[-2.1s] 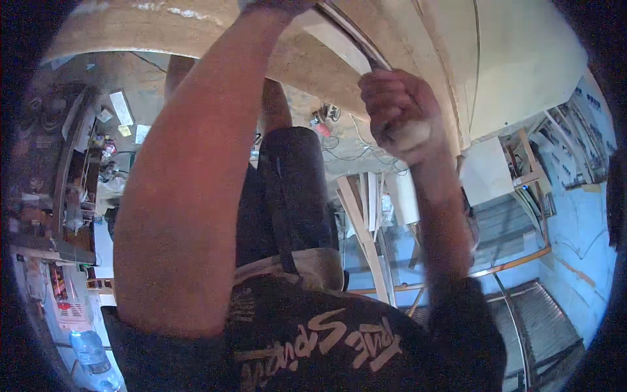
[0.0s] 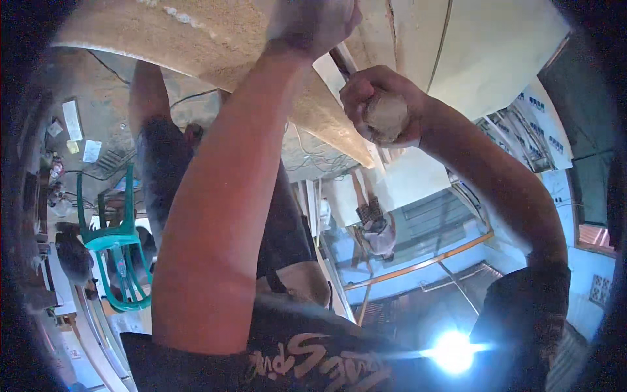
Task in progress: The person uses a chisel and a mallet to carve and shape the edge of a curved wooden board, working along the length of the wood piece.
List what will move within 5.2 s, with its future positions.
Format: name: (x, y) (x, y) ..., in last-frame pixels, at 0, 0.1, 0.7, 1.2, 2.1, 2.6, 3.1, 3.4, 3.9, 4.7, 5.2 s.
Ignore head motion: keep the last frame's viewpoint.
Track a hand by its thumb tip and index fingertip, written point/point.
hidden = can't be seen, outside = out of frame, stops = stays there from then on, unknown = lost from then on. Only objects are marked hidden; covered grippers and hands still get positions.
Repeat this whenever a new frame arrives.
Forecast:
wood-handled chisel: (368, 93) (368, 92) (352, 101) (371, 137) (411, 87) (403, 84) (365, 135) (367, 131) (367, 128) (352, 117) (346, 116)
curved reddish wooden board: (338, 59) (338, 58) (300, 6) (317, 51) (323, 47) (322, 44) (318, 55) (315, 52) (327, 62) (335, 65) (339, 71)
thin curved wooden strip: (348, 54) (348, 55) outside (324, 43) (330, 41) (328, 38) (325, 48) (321, 44) (333, 56) (345, 62) (347, 71)
left hand: (349, 10)/(325, 11) (350, 7)/(326, 4) (360, 11)/(335, 13) (327, 1)/outside outside outside (312, 1)/outside (308, 4)/outside (314, 13)/(294, 15) (332, 22)/(313, 23) (335, 28)/(316, 28)
right hand: (353, 86)/(369, 91) (351, 82)/(369, 89) (355, 86)/(363, 93) (385, 161)/(380, 131) (435, 72)/(441, 92) (428, 74)/(439, 85) (387, 149)/(377, 142) (379, 135)/(358, 119) (360, 131)/(364, 135) (333, 118)/(346, 123) (327, 117)/(340, 120)

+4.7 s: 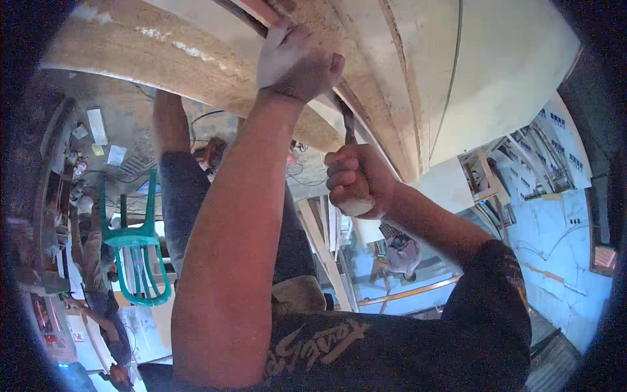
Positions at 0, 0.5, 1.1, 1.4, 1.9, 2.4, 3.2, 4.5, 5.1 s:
wood-handled chisel: (352, 152) (345, 153) (341, 149) (337, 149) (356, 137) (365, 168) (351, 164) (415, 169) (417, 104)
curved reddish wooden board: (338, 98) (343, 104) (342, 104) (311, 10) (333, 3) (335, 92) (329, 90) (331, 82) (337, 82)
thin curved wooden strip: (348, 95) (350, 104) (354, 103) (318, 2) outside (341, 87) (336, 81) (337, 75) (344, 72)
left hand: (334, 55)/(316, 56) (337, 60)/(319, 60) (349, 61)/(333, 51) (345, 61)/(337, 54) (350, 57)/(342, 51) (328, 44)/(310, 41) (321, 44)/(292, 39) (323, 36)/(302, 25) (329, 38)/(311, 23)
right hand: (334, 152)/(346, 158) (327, 152)/(339, 157) (327, 141)/(343, 147) (326, 143)/(340, 147) (352, 116)/(363, 121) (372, 170)/(357, 157) (342, 194)/(343, 174) (453, 170)/(445, 161) (465, 85)/(454, 92)

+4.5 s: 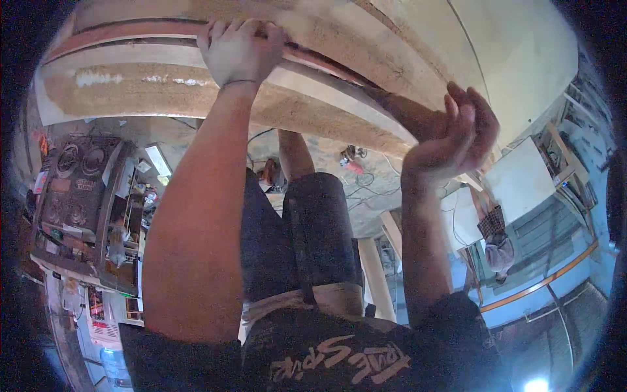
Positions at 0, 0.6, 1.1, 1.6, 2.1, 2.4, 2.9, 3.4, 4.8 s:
wood-handled chisel: (411, 114) (399, 46) (400, 75) (385, 117) (396, 43) (405, 33) (372, 130) (339, 160) (392, 46)
curved reddish wooden board: (309, 64) (313, 61) (307, 63) (308, 68) (312, 58) (316, 47) (309, 73) (295, 106) (310, 62)
thin curved wooden strip: (311, 55) (315, 50) (309, 54) (309, 58) (313, 45) (317, 33) (311, 61) (297, 76) (313, 50)
left hand: (272, 27)/(255, 28) (280, 27)/(260, 23) (268, 24)/(256, 35) (267, 28)/(253, 38) (277, 15)/(258, 12) (286, 2)/(263, 3) (277, 35)/(254, 36) (249, 69)/(242, 66) (282, 30)/(262, 21)
right hand: (462, 97)/(451, 92) outside/(436, 17) (445, 45)/(438, 62) (399, 104)/(397, 124) (429, 8)/(434, 16) outside/(433, 1) (376, 138)/(379, 151) (330, 182)/(328, 195) (411, 13)/(417, 13)

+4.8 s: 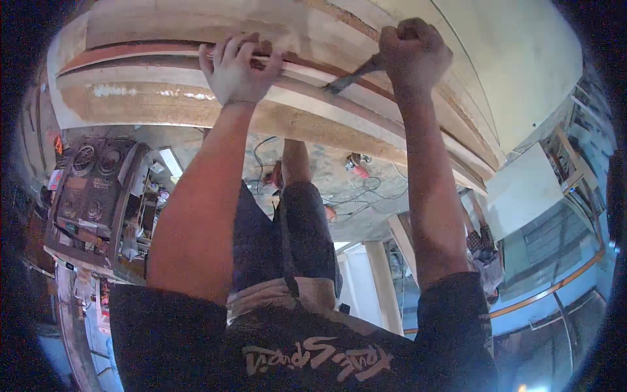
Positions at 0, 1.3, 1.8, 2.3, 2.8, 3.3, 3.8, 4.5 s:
wood-handled chisel: (374, 64) (369, 42) (375, 90) (311, 59) (324, 29) (303, 135) (274, 124) (307, 103)
curved reddish wooden board: (304, 80) (305, 74) (295, 82) (295, 80) (294, 83) (282, 76) (253, 74) (240, 64)
thin curved wooden strip: (306, 69) (307, 62) (296, 72) (297, 66) (298, 73) (285, 68) (257, 64) (243, 55)
left hand: (277, 52)/(260, 44) (276, 56)/(258, 41) (267, 51)/(260, 49) (256, 48)/(253, 38) (254, 49)/(253, 41) (265, 51)/(259, 43) (232, 46)/(211, 30) (89, 40)/(75, 67)
right hand: (391, 30)/(397, 29) (380, 5)/(384, 6) (388, 66)/(394, 70) (336, 19)/(341, 24) outside (323, 138)/(323, 156) (278, 126)/(274, 137) (310, 93)/(324, 101)

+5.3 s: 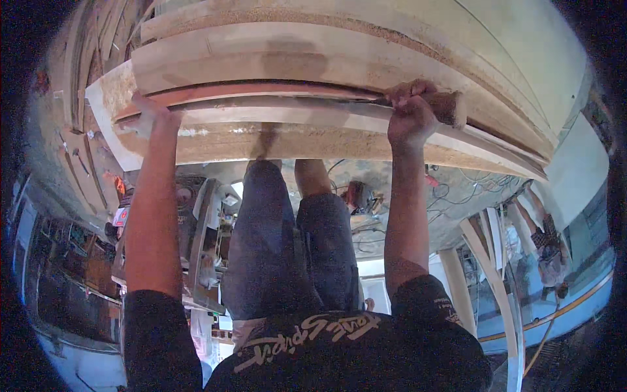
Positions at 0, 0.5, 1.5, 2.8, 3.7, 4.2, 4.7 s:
wood-handled chisel: (411, 102) (408, 86) (299, 31) (239, 35) (236, 59) (237, 85) (224, 77)
curved reddish wooden board: (299, 98) (293, 94) (255, 94) (227, 104) (221, 101) (215, 104) (213, 103)
thin curved wooden strip: (300, 88) (293, 85) (246, 83) (209, 89) (218, 83) (227, 82) (201, 74)
left hand: (137, 90)/(124, 123) (132, 85)/(135, 95) (143, 90)/(127, 127) (158, 79)/(132, 125) (163, 85)/(132, 129) (152, 91)/(130, 129) (147, 101)/(135, 126)
right hand: (405, 97)/(415, 86) (413, 76)/(416, 68) (280, 15)/(293, 17) (216, 12)/(230, 15) (209, 80)/(216, 57) (225, 98)/(219, 79) (213, 86)/(213, 70)

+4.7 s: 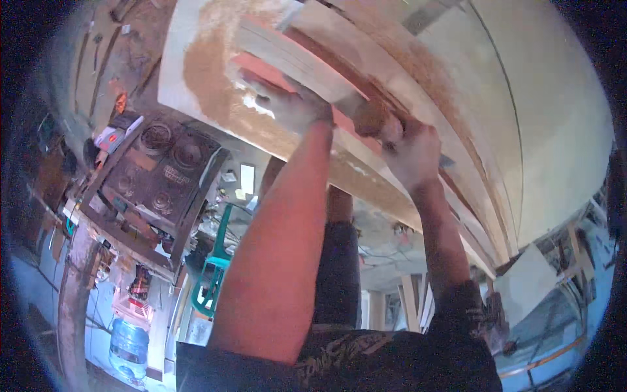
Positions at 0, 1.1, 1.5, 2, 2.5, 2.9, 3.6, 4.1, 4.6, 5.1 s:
wood-handled chisel: (397, 132) (467, 160) (491, 172) (460, 236) (427, 227) (425, 227) (432, 220) (424, 218) (421, 213) (417, 214)
thin curved wooden strip: (397, 122) (555, 174) (497, 118) stops

